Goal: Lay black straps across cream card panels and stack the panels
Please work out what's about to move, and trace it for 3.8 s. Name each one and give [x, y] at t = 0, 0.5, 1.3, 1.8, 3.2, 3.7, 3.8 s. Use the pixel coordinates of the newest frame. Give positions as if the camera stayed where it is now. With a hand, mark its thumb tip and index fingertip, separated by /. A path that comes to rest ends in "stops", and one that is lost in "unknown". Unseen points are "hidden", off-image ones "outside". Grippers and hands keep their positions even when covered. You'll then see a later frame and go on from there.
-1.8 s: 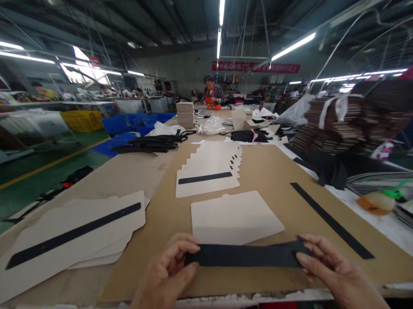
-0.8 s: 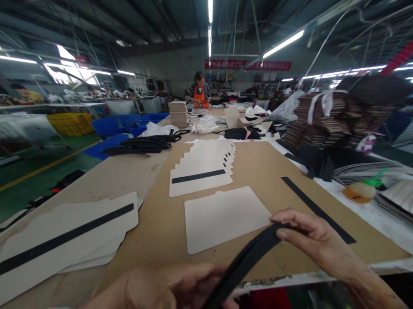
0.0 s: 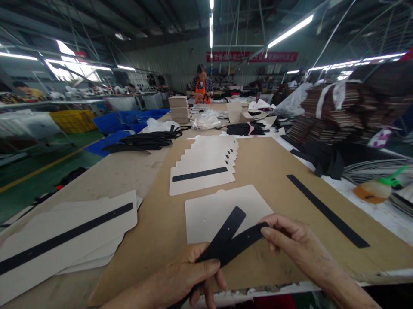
black strap: [226, 252] [228, 225] [225, 212] [223, 213] [228, 213] stops
black strap: [203, 264] [174, 242] [175, 231] [175, 232] [183, 231] stops
left hand: [223, 261]/[221, 267] [197, 233]/[193, 239] [195, 221]/[194, 220] [196, 220]/[194, 220] [192, 225]/[196, 223] stops
right hand: [264, 229]/[260, 229] [267, 211]/[263, 207] [258, 199]/[255, 197] [258, 201]/[253, 198] [258, 205]/[260, 205] stops

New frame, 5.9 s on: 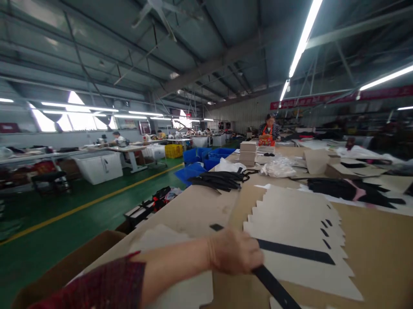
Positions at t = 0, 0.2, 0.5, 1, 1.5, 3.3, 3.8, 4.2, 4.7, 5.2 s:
black strap: [255, 265] [213, 179] [207, 182] [207, 182] [204, 185] hidden hidden [209, 189] stops
left hand: [258, 265]/[250, 261] [224, 179]/[224, 176] [210, 183]/[214, 172] [200, 204]/[200, 197] [196, 203]/[199, 196] unknown

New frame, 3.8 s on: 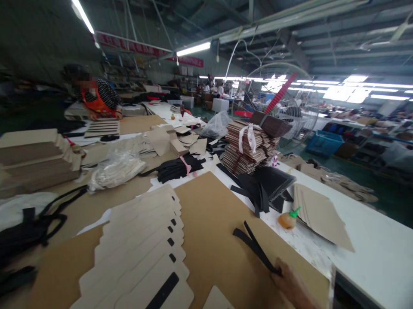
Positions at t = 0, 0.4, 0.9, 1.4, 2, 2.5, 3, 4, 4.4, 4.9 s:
black strap: [259, 253] [252, 224] [245, 197] stops
overlapping stack of cream card panels: [139, 253] [139, 253] [139, 253] [139, 253] [145, 286] [150, 281] [147, 281] [151, 272] [152, 269] [153, 268]

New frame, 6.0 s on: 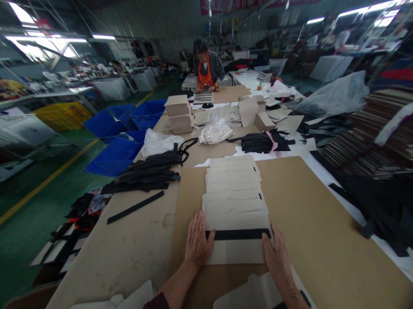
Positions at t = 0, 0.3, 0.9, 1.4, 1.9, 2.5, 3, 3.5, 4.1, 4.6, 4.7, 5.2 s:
black strap: hidden [301, 297] [301, 297] [301, 297] [301, 297] [301, 297] outside [262, 299] [239, 237] stops
cream card panel: [258, 294] [258, 294] [258, 294] [258, 294] [258, 294] [258, 294] outside outside [240, 241] [237, 240] stops
overlapping stack of cream card panels: [235, 207] [236, 207] [235, 206] [235, 206] [235, 206] [233, 193] stops
left hand: [211, 231]/[204, 214] [211, 231]/[204, 214] [210, 231]/[202, 215] [209, 231]/[207, 216] [210, 230]/[208, 216] [209, 248]/[196, 234] outside/[206, 307] [215, 302]/[214, 304] [207, 223]/[205, 219] [209, 226]/[206, 215] stops
right hand: [266, 235]/[271, 227] [265, 233]/[269, 225] [264, 223]/[269, 214] [261, 218]/[265, 209] unknown

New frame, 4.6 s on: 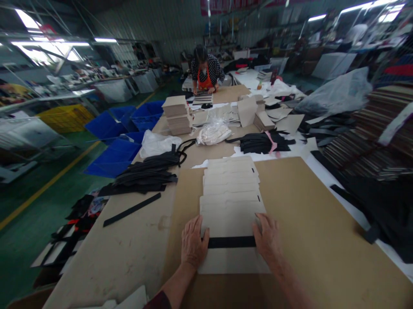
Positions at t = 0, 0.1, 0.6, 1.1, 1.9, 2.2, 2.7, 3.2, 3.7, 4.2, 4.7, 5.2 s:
overlapping stack of cream card panels: [231, 192] [231, 192] [231, 192] [231, 192] [232, 202] [231, 204] stops
left hand: [205, 229]/[202, 217] [205, 229]/[202, 217] [206, 230]/[202, 217] [206, 230]/[202, 217] [204, 231]/[202, 217] [203, 231]/[199, 215] [199, 188]/[197, 184] [204, 177]/[205, 175] [202, 175]/[204, 173] [204, 173]/[204, 170] [204, 174]/[204, 171] [204, 177]/[202, 172]
right hand: [256, 223]/[256, 214] [248, 217]/[247, 210] [240, 212]/[240, 209] [238, 213]/[239, 210] [252, 194]/[251, 190] [257, 179]/[255, 177] [253, 178]/[252, 177] [252, 177]/[251, 177] [251, 174]/[251, 173] [251, 172]/[253, 169] stops

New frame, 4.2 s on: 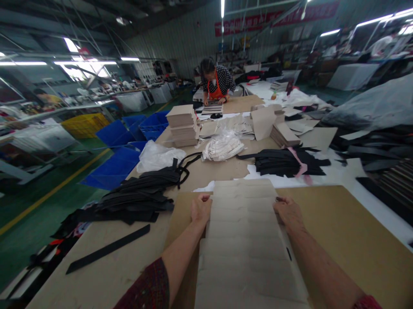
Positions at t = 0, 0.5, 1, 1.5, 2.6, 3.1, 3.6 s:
left hand: [209, 200]/[209, 197] [210, 202]/[210, 197] [209, 205]/[207, 198] [207, 209]/[209, 208] [209, 215]/[210, 215] [208, 215]/[209, 216] [209, 215]/[209, 212]
right hand: [275, 204]/[276, 199] [274, 202]/[275, 197] [275, 205]/[275, 199] [282, 215]/[285, 209] [280, 227]/[282, 222] [277, 226]/[280, 220] [277, 222]/[283, 215]

